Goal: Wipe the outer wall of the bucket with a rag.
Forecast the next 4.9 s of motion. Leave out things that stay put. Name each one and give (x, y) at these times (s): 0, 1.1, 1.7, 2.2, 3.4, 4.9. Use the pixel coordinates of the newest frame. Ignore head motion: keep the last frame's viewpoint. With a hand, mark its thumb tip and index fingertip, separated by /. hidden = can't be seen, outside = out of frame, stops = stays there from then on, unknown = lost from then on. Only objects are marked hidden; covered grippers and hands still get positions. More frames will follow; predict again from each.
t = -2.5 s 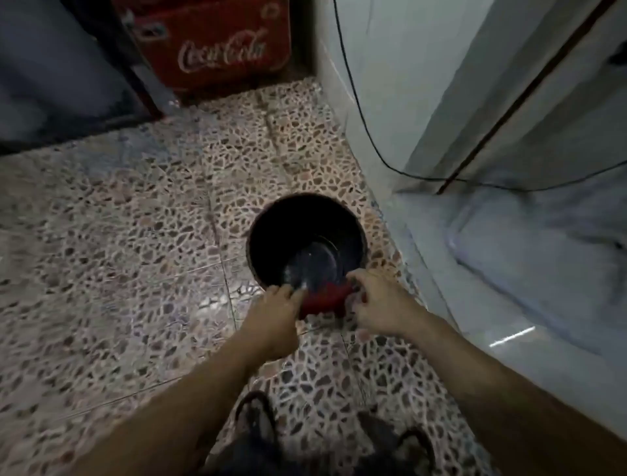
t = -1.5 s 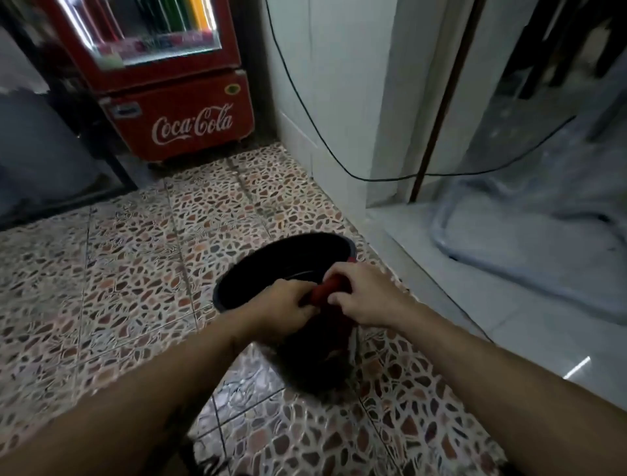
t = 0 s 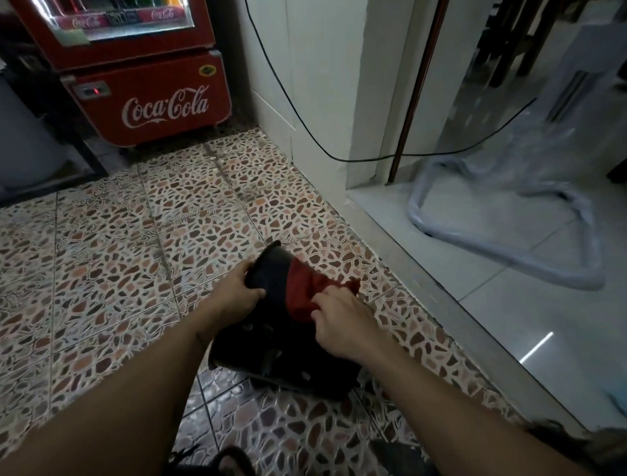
black plastic bucket: (282, 329) (296, 319) (292, 324) (285, 316) (293, 312) (291, 330)
red rag: (312, 290) (354, 291) (337, 295) (336, 298) (330, 294) (333, 301)
left hand: (262, 293)/(261, 270) (268, 284)/(263, 245) (250, 293)/(256, 251) (250, 283)/(255, 252) (258, 269)/(265, 242) (246, 285)/(242, 270)
right hand: (315, 310)/(313, 296) (345, 301)/(362, 280) (333, 305)/(340, 276) (332, 302)/(336, 279) (320, 328)/(324, 287) (326, 310)/(330, 281)

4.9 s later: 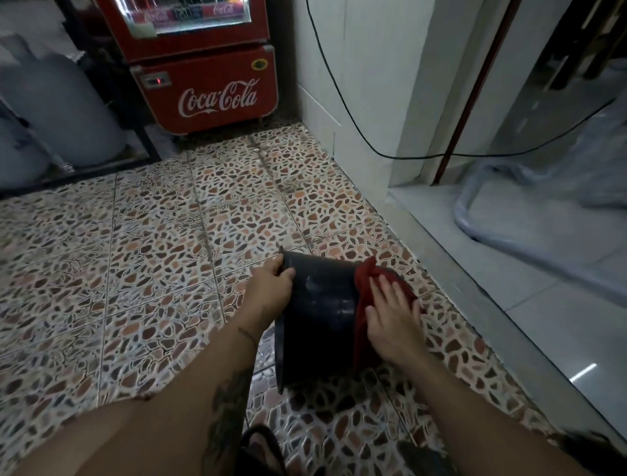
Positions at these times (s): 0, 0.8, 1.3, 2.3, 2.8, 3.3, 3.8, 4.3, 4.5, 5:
black plastic bucket: (331, 318) (331, 306) (331, 307) (335, 303) (337, 362) (338, 350) (340, 333) (337, 336) (335, 334) (349, 334)
red rag: (374, 294) (365, 273) (366, 268) (382, 285) (337, 304) (379, 296) (395, 302) (340, 287) (363, 284) (352, 290)
left hand: (291, 269)/(287, 255) (288, 245)/(287, 240) (286, 242)/(287, 240) (297, 292)/(286, 260) (302, 279)/(297, 279) (292, 299)/(287, 275) (296, 268)/(291, 256) (294, 268)/(289, 255) (294, 270)/(289, 257) (308, 263)/(305, 255)
right hand: (368, 302)/(372, 275) (355, 285)/(351, 259) (367, 266)/(368, 255) (382, 275)/(384, 259) (326, 328)/(318, 298) (382, 300)/(384, 288) (387, 319)/(394, 294) (332, 307)/(331, 278) (362, 282)/(363, 281) (338, 312)/(339, 282)

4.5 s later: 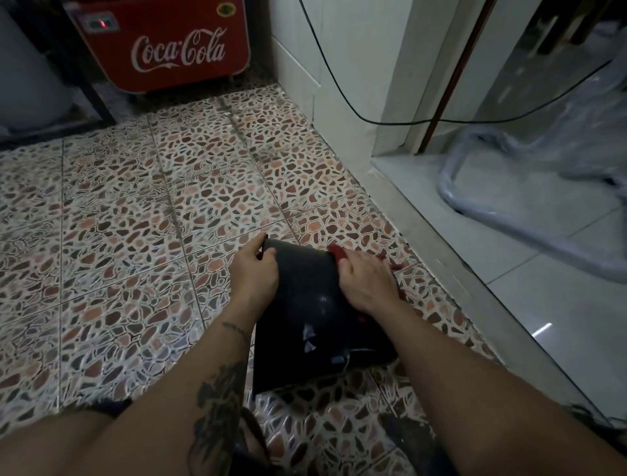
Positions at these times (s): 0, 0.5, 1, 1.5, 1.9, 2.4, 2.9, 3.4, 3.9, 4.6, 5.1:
black plastic bucket: (315, 314) (330, 315) (329, 306) (314, 332) (311, 328) (309, 322) (312, 312) (309, 296) (305, 315) (306, 310) (309, 309)
red rag: (345, 260) (334, 268) (380, 266) (307, 283) (368, 283) (308, 265) (315, 273) (345, 251) (349, 272) (336, 273) (301, 255)
left hand: (270, 247)/(264, 233) (285, 239)/(282, 231) (289, 270)/(282, 241) (256, 264)/(251, 246) (258, 278)/(242, 251) (249, 270)/(247, 248) (253, 247)/(252, 236) (267, 275)/(249, 239) (263, 254)/(248, 230) (260, 257)/(246, 229) (257, 255)/(246, 228)
right hand: (344, 259)/(345, 257) (319, 293)/(320, 260) (379, 270)/(384, 254) (301, 317)/(294, 275) (363, 293)/(374, 267) (300, 273)/(295, 251) (301, 300)/(294, 265) (339, 254)/(340, 236) (336, 293)/(338, 260) (326, 311)/(327, 268) (289, 270)/(289, 243)

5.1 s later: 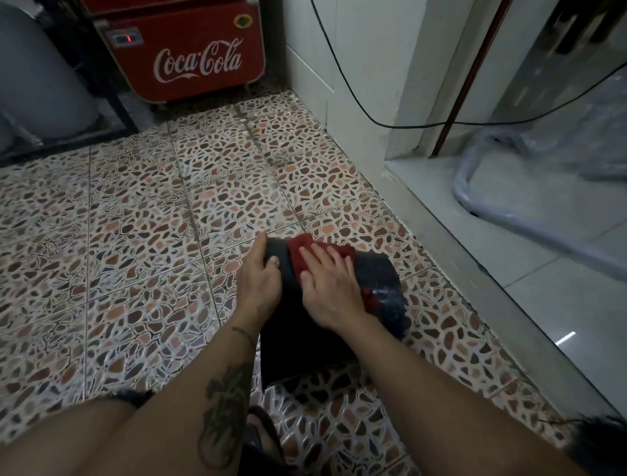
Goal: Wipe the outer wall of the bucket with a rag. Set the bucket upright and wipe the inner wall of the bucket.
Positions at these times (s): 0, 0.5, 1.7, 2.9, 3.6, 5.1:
black plastic bucket: (323, 310) (326, 303) (327, 302) (331, 303) (337, 301) (319, 271)
red rag: (315, 257) (359, 257) (380, 259) (332, 257) (378, 276) (375, 274)
left hand: (273, 256)/(262, 230) (283, 244)/(278, 220) (280, 259)/(268, 234) (277, 243)/(265, 230) (298, 252)/(299, 224) (327, 252)/(343, 231)
right hand: (304, 271)/(303, 245) (344, 262)/(346, 242) (374, 265)/(381, 244) (322, 286)/(318, 254) (366, 292)/(369, 264) (368, 293)/(379, 259)

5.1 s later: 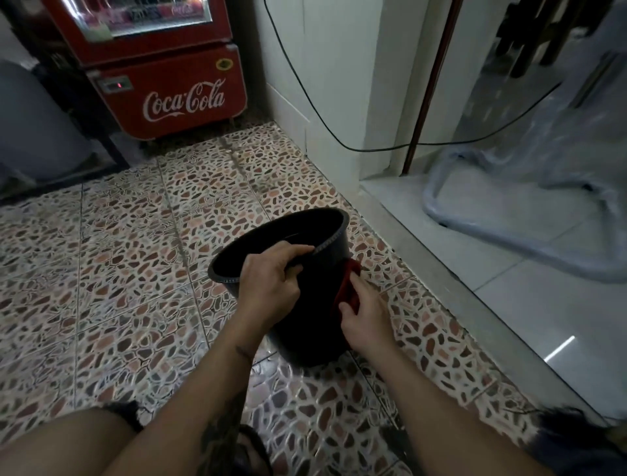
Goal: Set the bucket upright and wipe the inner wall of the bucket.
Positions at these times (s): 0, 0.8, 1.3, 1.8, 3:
black plastic bucket: (294, 285) (295, 266) (296, 258) (298, 258) (299, 253)
red rag: (348, 285) (371, 309) (340, 262) (349, 292) (340, 286)
left hand: (298, 266)/(311, 246) (308, 313)/(324, 297) (306, 303)/(310, 293) (340, 298)/(336, 285) (328, 297)/(321, 293)
right hand: (342, 303)/(351, 270) (369, 300)/(372, 264) (344, 281)/(334, 244) (360, 286)/(348, 270) (350, 298)/(339, 267)

